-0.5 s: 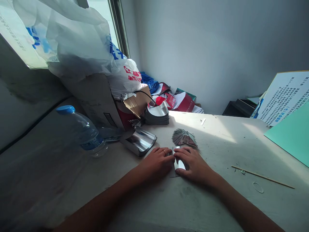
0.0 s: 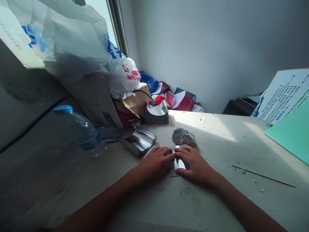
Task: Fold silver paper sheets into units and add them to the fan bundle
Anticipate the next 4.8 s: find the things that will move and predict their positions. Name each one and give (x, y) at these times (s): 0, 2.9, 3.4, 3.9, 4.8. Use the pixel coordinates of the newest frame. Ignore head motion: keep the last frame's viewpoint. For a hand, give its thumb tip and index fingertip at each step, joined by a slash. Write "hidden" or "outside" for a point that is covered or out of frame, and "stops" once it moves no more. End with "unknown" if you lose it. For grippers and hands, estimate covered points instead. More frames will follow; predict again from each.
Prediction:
left hand: (169, 165)/(175, 160) (174, 162)/(177, 163) (175, 162)/(178, 162) (173, 163)/(176, 158) (171, 163)/(173, 161)

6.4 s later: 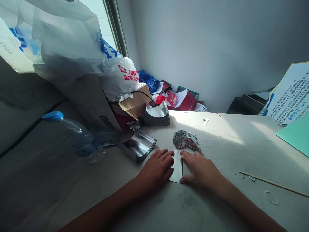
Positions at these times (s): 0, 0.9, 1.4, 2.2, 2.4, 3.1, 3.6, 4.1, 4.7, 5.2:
silver paper sheet: (177, 166) (175, 165) (175, 164) (176, 172) (177, 173) (177, 180) (175, 184) stops
left hand: (171, 169)/(173, 168) (170, 170)/(173, 166) (168, 165)/(173, 166) (166, 176)/(170, 181) (166, 180)/(169, 186) (172, 182)/(179, 182) (171, 182)/(176, 180) (170, 183)/(174, 182) (170, 183)/(174, 179) (170, 182)/(180, 178)
right hand: (182, 180)/(180, 155) (179, 179)/(180, 154) (175, 177)/(179, 163) (181, 174)/(183, 166) (183, 176)/(185, 167) (183, 169)/(184, 167) (185, 175)/(183, 175) (185, 177)/(185, 180) (187, 179)/(185, 181) (189, 177)/(188, 181)

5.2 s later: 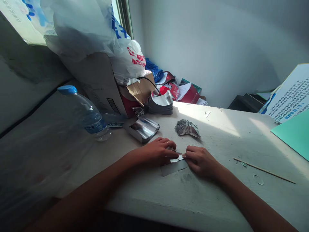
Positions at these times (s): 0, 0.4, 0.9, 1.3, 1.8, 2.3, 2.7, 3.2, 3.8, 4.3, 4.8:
silver paper sheet: (175, 164) (175, 164) (175, 164) (176, 164) (178, 162) (179, 162) (178, 166) (180, 163) (176, 155) (178, 153) (179, 153)
left hand: (170, 161)/(179, 159) (170, 161)/(179, 160) (173, 162)/(180, 160) (172, 161)/(179, 159) (167, 163)/(181, 160) (169, 161)/(179, 160) (173, 164)/(180, 163) (171, 163)/(174, 159) (174, 161)/(171, 153) (175, 156)/(171, 155) (172, 153)/(172, 155)
right hand: (187, 159)/(185, 162) (187, 159)/(185, 162) (187, 160)/(186, 163) (189, 162)/(182, 160) (192, 163)/(183, 159) (196, 163)/(186, 160) (192, 160)/(193, 166) (192, 159)/(187, 160) (181, 171)/(178, 165) (185, 159)/(180, 159) (188, 159)/(186, 163)

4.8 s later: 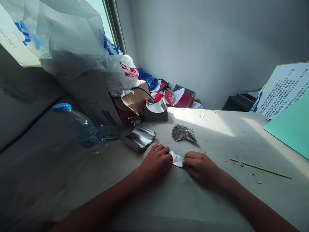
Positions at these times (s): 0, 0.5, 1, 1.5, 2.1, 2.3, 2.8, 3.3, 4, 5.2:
left hand: (171, 160)/(170, 162) (169, 166)/(175, 166) (169, 167)/(176, 168) (167, 170)/(178, 169) (167, 167)/(178, 167) (168, 168)/(179, 167) (167, 171)/(179, 168) (168, 171)/(178, 168) (172, 167)/(178, 165) (177, 163)/(177, 165)
right hand: (186, 165)/(186, 169) (184, 163)/(183, 167) (184, 169)/(180, 172) (184, 162)/(184, 161) (181, 158)/(183, 159) (182, 158)/(183, 159) (184, 160)/(181, 162) (184, 160)/(183, 161) (184, 160)/(185, 160) (185, 163)/(186, 164)

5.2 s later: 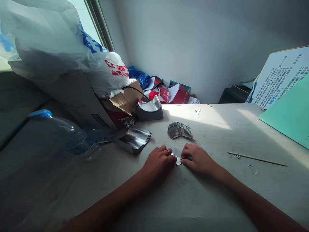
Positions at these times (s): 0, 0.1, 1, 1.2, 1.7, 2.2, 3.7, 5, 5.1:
silver paper sheet: (177, 157) (178, 158) (179, 165) (180, 166) (182, 171) (183, 170) (182, 174) stops
left hand: (174, 162)/(174, 164) (174, 161)/(174, 164) (177, 169)/(177, 172) (177, 172)/(176, 174) (181, 178)/(182, 177) (179, 175)/(178, 178) (177, 179)/(176, 177) stops
right hand: (182, 161)/(183, 162) (184, 161)/(184, 162) (182, 155)/(178, 150) (181, 156)/(179, 150) (183, 154)/(183, 154) (184, 154)/(186, 155) (184, 154)/(185, 156) (183, 161)/(182, 165) (184, 162)/(183, 166)

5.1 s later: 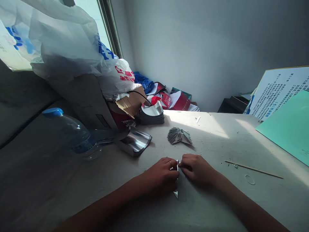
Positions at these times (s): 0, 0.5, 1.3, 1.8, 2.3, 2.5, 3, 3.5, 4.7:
left hand: (175, 184)/(174, 182) (177, 186)/(179, 183) (176, 185)/(182, 181) (177, 184)/(178, 181) (176, 185)/(176, 182) (176, 185)/(177, 182) (176, 185)/(177, 182) (177, 184)/(178, 180) (177, 185)/(176, 182)
right hand: (183, 167)/(181, 171) (184, 168)/(180, 169) (183, 167)/(185, 172) (184, 167)/(181, 170) (187, 168)/(180, 169) (188, 168)/(182, 170) (189, 168)/(182, 170) (191, 169)/(187, 174) (184, 160)/(177, 157)

